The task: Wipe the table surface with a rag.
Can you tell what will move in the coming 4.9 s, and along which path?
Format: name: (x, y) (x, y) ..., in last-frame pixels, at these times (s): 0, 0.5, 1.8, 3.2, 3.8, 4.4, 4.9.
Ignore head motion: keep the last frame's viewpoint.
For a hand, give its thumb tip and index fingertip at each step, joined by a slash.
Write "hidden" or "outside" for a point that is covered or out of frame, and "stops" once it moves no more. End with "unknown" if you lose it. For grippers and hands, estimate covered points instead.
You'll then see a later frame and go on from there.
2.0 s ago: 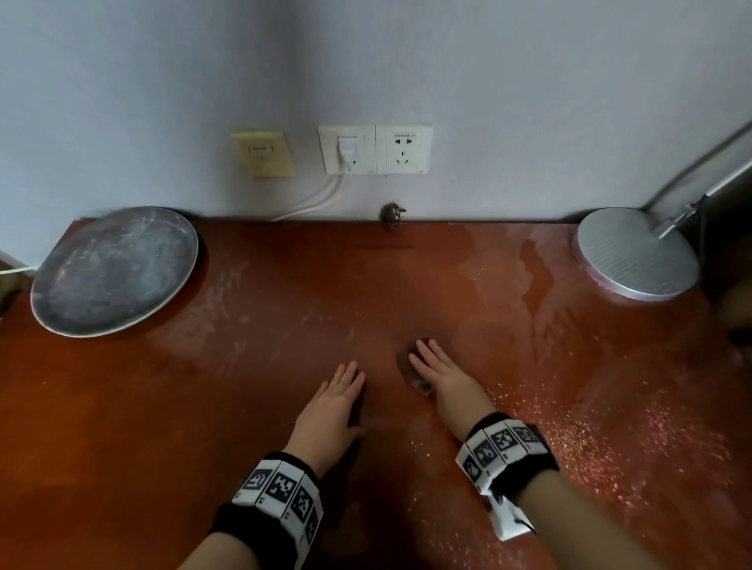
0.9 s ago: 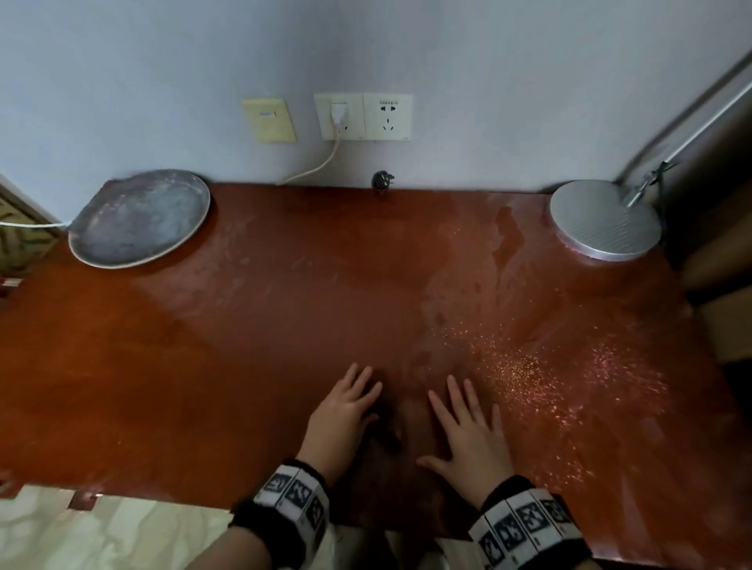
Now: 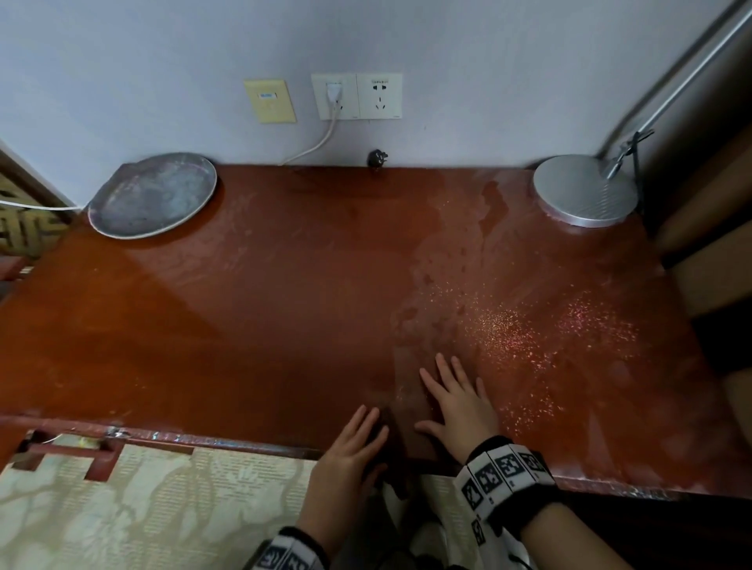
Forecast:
small dark brown rag: (383, 444) (402, 442) (441, 401) (398, 372) (395, 344) (434, 289) (446, 265)
left hand: (381, 483)/(393, 443) (400, 484)/(411, 451) (396, 443)/(392, 385) (368, 405)/(367, 343) (362, 371)/(367, 315) (367, 324)/(373, 277) (383, 296)/(381, 250)
right hand: (413, 418)/(420, 359) (415, 416)/(422, 360) (435, 437)/(424, 417) (417, 396)/(383, 358) (420, 368)/(379, 334) (456, 313)/(426, 275) (466, 281)/(432, 255)

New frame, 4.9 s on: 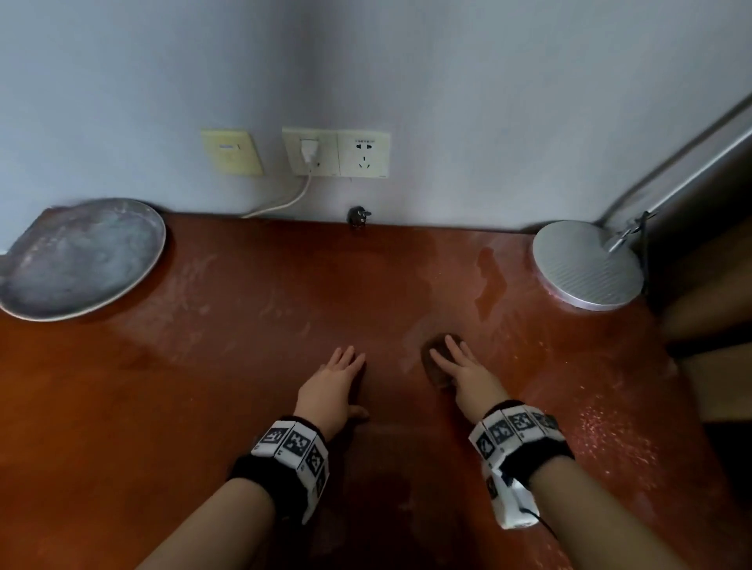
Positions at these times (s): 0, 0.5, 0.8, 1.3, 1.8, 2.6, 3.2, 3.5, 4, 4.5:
small dark brown rag: (442, 360) (439, 330) (413, 352) (440, 303) (441, 292) (428, 273) (422, 274) (462, 233) (475, 233) (421, 234)
left hand: (369, 405)/(366, 342) (385, 384)/(378, 318) (392, 358)/(385, 296) (404, 338)/(387, 278) (414, 325)/(394, 271) stops
right hand: (466, 382)/(426, 345) (462, 348)/(420, 318) (444, 367)/(395, 347) (467, 320)/(427, 293) (465, 309)/(424, 283) (447, 286)/(415, 262) (443, 284)/(409, 262) (465, 252)/(452, 224) (479, 250)/(466, 225) (425, 251)/(409, 230)

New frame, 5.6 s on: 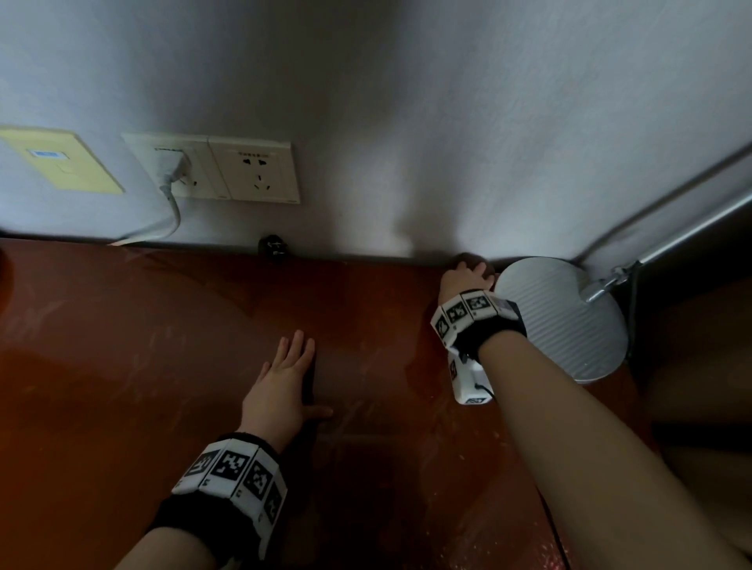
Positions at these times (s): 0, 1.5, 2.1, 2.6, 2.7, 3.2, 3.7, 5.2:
small dark brown rag: (471, 268) (393, 362) (464, 367) (481, 373) (494, 394) (504, 411) (444, 450) outside
left hand: (332, 403)/(311, 327) (296, 462)/(313, 376) (297, 470)/(314, 376) (302, 480)/(314, 375) (300, 479)/(314, 375) (310, 478)/(330, 389) (330, 558)/(345, 450) outside/(330, 480)
right hand: (445, 295)/(451, 280) (406, 381)/(380, 346) (477, 387)/(455, 346) (501, 404)/(478, 348) (516, 425)/(491, 364) (523, 443)/(500, 380) (485, 488)/(431, 427) outside

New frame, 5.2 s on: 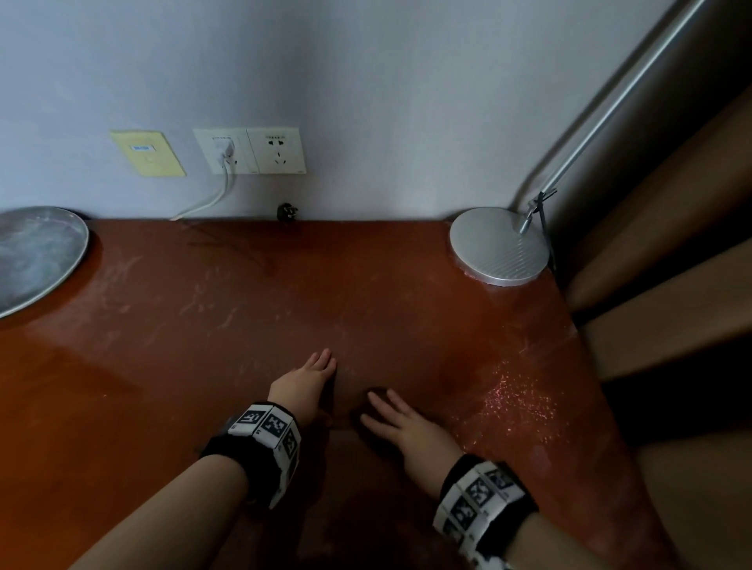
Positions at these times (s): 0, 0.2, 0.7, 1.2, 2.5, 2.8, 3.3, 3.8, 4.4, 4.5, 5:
small dark brown rag: (376, 416) (434, 372) (442, 402) (438, 416) (379, 544) (458, 542) (452, 561) outside (502, 465) (499, 452) (485, 397)
left hand: (329, 414)/(338, 347) (328, 415)/(336, 351) (355, 486)/(365, 403) (343, 507)/(355, 426) (329, 508)/(355, 434) (330, 521)/(351, 442) (359, 567)/(354, 489) (357, 569)/(352, 489) (351, 527)/(349, 483) (370, 490)/(367, 471) (492, 448)/(494, 439)
right hand: (407, 436)/(360, 402) (465, 399)/(425, 351) (438, 420)/(427, 384) (454, 438)/(423, 400) outside outside/(437, 548) outside/(433, 552) outside/(468, 546) (505, 482)/(487, 435) (505, 467)/(484, 424) (540, 415)/(537, 357)

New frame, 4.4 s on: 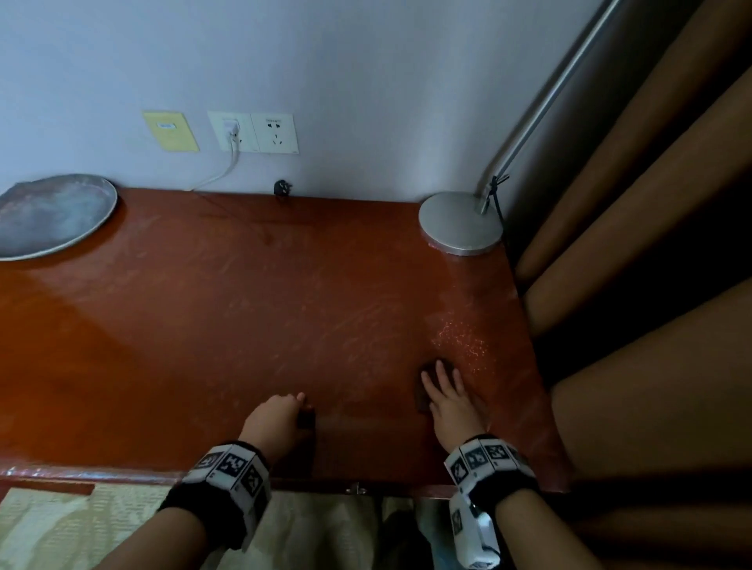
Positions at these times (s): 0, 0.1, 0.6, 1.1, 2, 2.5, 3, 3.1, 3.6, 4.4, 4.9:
small dark brown rag: (434, 384) (433, 374) (430, 337) (442, 338) (451, 282) (450, 268) (487, 271) (507, 266) (492, 262) (477, 288) (463, 317)
left hand: (306, 418)/(309, 391) (322, 389)/(323, 380) (427, 372)/(435, 372) (421, 366)/(438, 369) (461, 307)/(469, 295) (450, 297)/(455, 267) (423, 306)/(423, 268) (425, 304)/(423, 267) (422, 304)/(423, 266) (414, 319)/(424, 288) (425, 344)/(429, 298)
right hand: (434, 397)/(425, 361) (435, 385)/(424, 354) (474, 352)/(478, 309) (473, 346)/(473, 299) (471, 345)/(478, 305) (479, 311)/(484, 282) (495, 286)/(477, 258) (505, 279)/(499, 254) (492, 276)/(481, 252) (480, 303)/(461, 284) (459, 339)/(445, 324)

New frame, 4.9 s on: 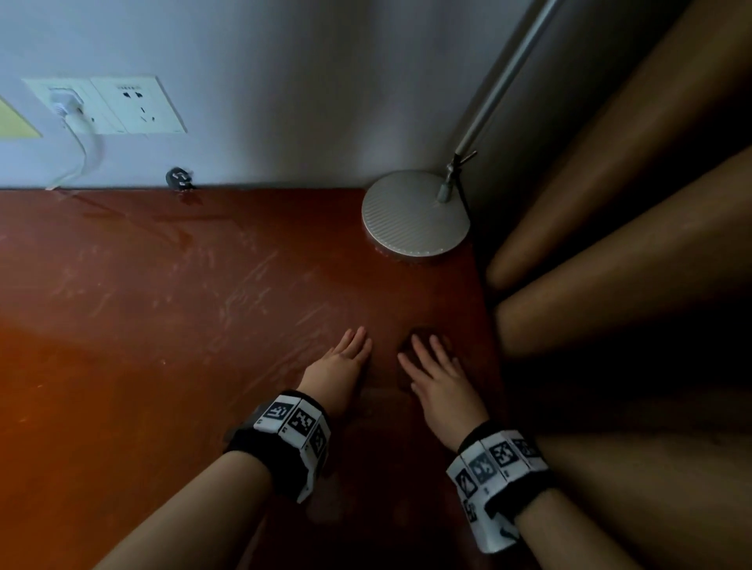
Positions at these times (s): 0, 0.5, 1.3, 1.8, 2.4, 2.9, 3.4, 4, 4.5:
small dark brown rag: (418, 355) (413, 376) (423, 402) (427, 419) (438, 500) (479, 546) (488, 395) (352, 547) (233, 552)
left hand: (369, 398)/(374, 330) (358, 428)/(377, 367) (357, 458)/(371, 377) (355, 461)/(371, 377) (357, 479)/(369, 398) (360, 479)/(370, 402) (348, 487)/(362, 425) (278, 538)/(310, 490) outside/(180, 499)
right hand: (412, 387)/(396, 362) (403, 411)/(389, 384) (402, 430)/(398, 404) (415, 458)/(405, 425) (405, 562)/(410, 496) outside/(443, 533) (475, 411)/(476, 376) outside/(327, 532) outside/(190, 563)

